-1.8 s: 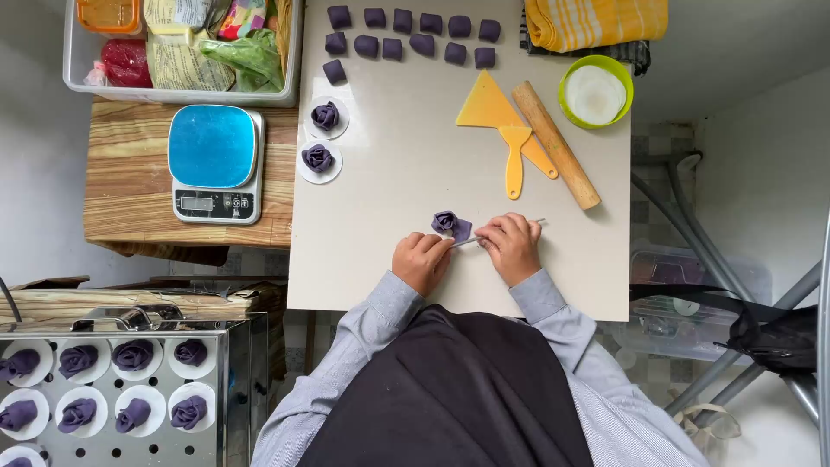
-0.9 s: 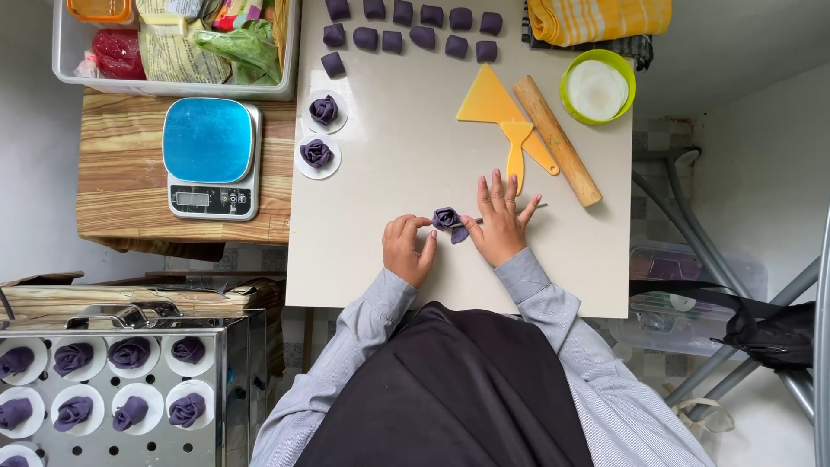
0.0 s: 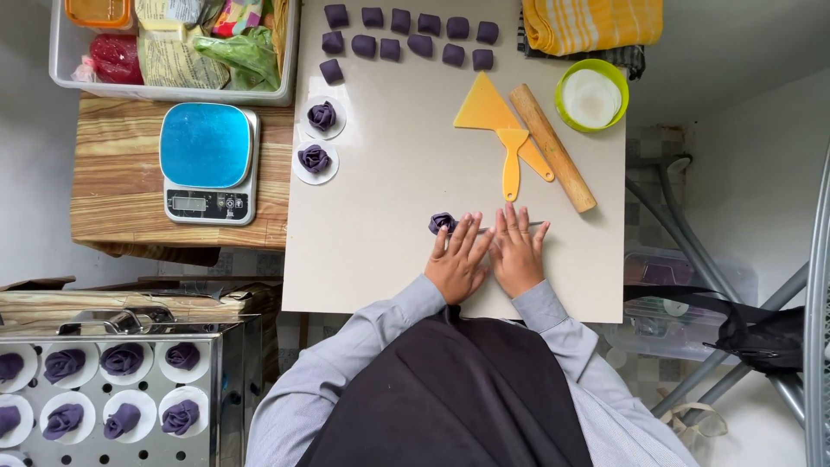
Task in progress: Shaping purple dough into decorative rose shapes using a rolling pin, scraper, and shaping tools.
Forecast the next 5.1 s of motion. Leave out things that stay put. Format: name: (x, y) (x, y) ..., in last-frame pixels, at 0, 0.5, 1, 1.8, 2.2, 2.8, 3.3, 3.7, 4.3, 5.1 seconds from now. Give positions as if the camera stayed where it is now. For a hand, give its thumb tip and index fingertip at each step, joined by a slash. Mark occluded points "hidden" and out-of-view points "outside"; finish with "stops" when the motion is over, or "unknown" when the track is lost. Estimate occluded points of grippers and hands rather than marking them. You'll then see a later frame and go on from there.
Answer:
thin metal rod: (493, 228) (495, 237) (492, 244) (487, 246) (485, 243) (486, 256) (533, 249) (542, 241) stops
small yellow scraper: (511, 161) (511, 161) (511, 161) (511, 161) (511, 161) (511, 161) (511, 161) (511, 160) (501, 157) (491, 248)
left hand: (486, 267)/(493, 229) (496, 285)/(477, 233) (489, 297)/(474, 244) (481, 295)/(469, 244) (480, 289)/(468, 242) (458, 278)/(463, 269) (448, 263)/(449, 258) (446, 265)/(445, 256) (447, 265)/(445, 252) (438, 253)/(437, 242)
right hand: (489, 244)/(498, 211) (487, 264)/(497, 232) (484, 278)/(495, 245) (477, 281)/(489, 247) (476, 277)/(487, 244) (488, 258)/(494, 251) (539, 237)/(537, 235) (501, 196)/(518, 174) (506, 187)/(520, 177) (500, 260)/(500, 247)

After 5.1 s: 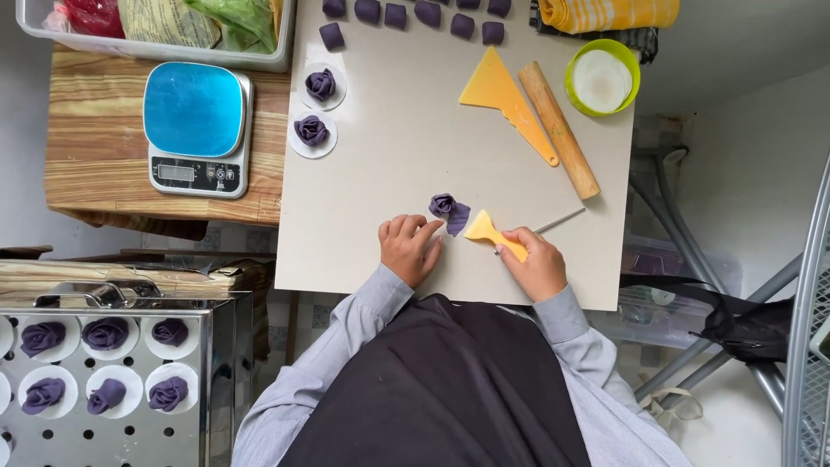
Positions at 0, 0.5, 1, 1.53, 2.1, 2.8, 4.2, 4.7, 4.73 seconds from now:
small yellow scraper: (493, 235) (482, 230) (488, 230) (498, 229) (514, 224) (489, 220) stops
left hand: (439, 238)/(438, 227) (442, 237)/(441, 224) (451, 240)/(445, 228) (448, 225)/(443, 226) (440, 221)/(437, 221) (432, 216)/(428, 215) (440, 215)/(429, 209) (439, 218)/(431, 216) (439, 218)/(431, 216)
right hand: (501, 248)/(502, 234) (486, 239)/(488, 229) (496, 240)/(496, 230) (506, 237)/(507, 218) (517, 236)/(521, 234) (483, 234)/(491, 229) (479, 229)/(490, 228) (481, 236)/(491, 233) (481, 236)/(491, 234)

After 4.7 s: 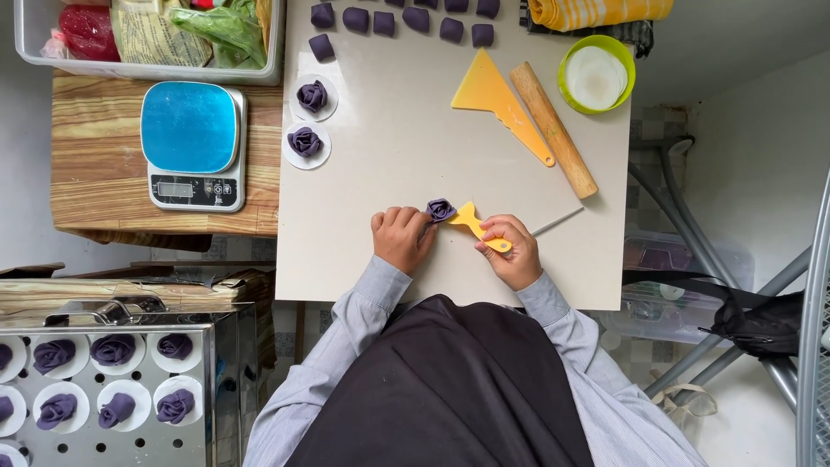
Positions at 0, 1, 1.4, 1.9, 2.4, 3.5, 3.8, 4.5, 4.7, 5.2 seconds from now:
left hand: (435, 224)/(427, 222) (434, 226)/(436, 225) (437, 227)/(425, 220) (426, 218)/(425, 218) (427, 215)/(423, 208) (431, 225)/(427, 203) stops
right hand: (476, 241)/(486, 238) (480, 244)/(490, 244) (485, 249)/(494, 249) (473, 251)/(481, 250) (476, 246)/(483, 246) (481, 246)/(488, 244) (480, 243)/(486, 236) (493, 221)/(509, 219) (489, 218)/(504, 216) (477, 211)/(491, 209)

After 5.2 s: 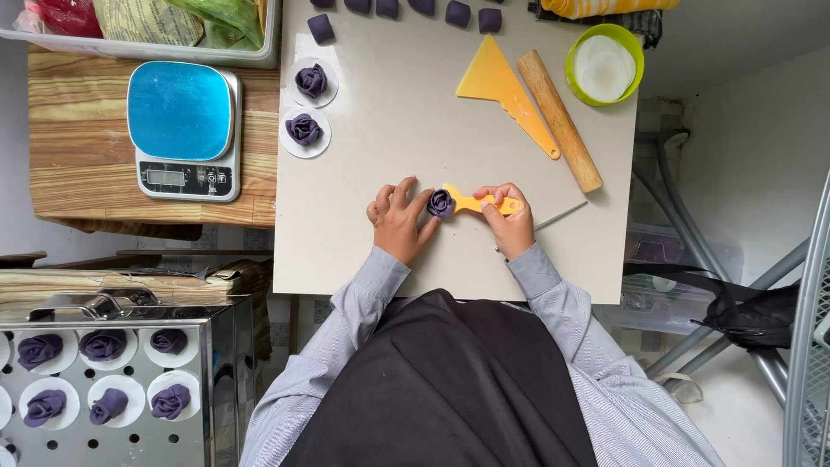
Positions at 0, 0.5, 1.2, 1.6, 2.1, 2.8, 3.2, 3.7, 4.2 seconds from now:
purple dough rose: (441, 204) (435, 204) (436, 212) (434, 212) (432, 212) (423, 206) stops
small yellow scraper: (477, 204) (462, 200) (491, 205) (504, 210) (499, 211) (490, 189) stops
right hand: (483, 204)/(497, 202) (469, 201)/(483, 196) (501, 202)/(509, 193) (515, 208)/(522, 199) (510, 206)/(518, 200) (509, 190)/(517, 191) (607, 88)/(616, 84) (596, 78)/(622, 43) (627, 70)/(641, 52)

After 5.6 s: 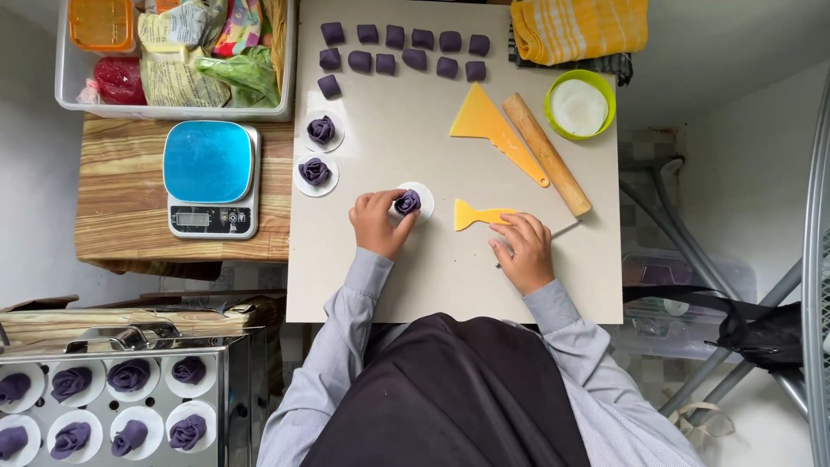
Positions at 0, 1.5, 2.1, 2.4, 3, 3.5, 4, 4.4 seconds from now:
purple dough rose: (407, 202) (349, 219) (331, 218) (329, 218) (325, 215) (316, 216) (308, 215) (307, 215)
round white paper liner: (416, 201) (352, 218) (332, 220) (330, 220) (327, 218) (317, 218) (310, 217) (310, 217)
left hand: (415, 214)/(405, 194) (364, 229)/(343, 215) (333, 247)/(321, 237) (350, 255)/(337, 248) (357, 254)/(339, 237) (356, 253)/(331, 235) (355, 251)/(326, 233) (354, 252)/(324, 233)
right hand: (492, 241)/(491, 228) (509, 252)/(506, 249) stops

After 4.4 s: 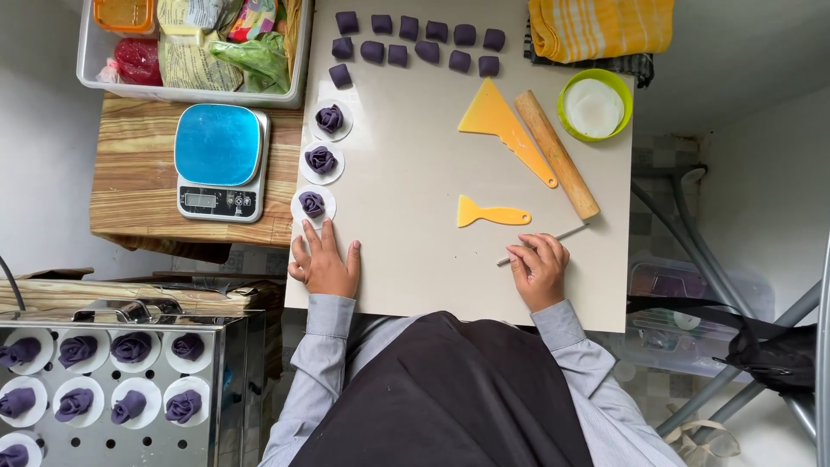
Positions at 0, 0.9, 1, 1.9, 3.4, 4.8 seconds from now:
thin metal rod: (543, 244) (543, 244) (543, 244) (543, 239) (533, 236) (520, 185)
small purple dough piece: (340, 75) (340, 75) (340, 75) (339, 41) (419, 214) (411, 208)
left hand: (355, 243)/(326, 223) (363, 245)/(341, 225) (395, 253)/(378, 228) (347, 51)/(346, 47) (430, 205)/(428, 206) (413, 207)/(419, 196)
right hand: (513, 253)/(509, 250) (509, 253)/(506, 249) (508, 253)/(505, 250) (511, 249)/(512, 241) (499, 250)/(494, 249) (546, 208)/(543, 205)

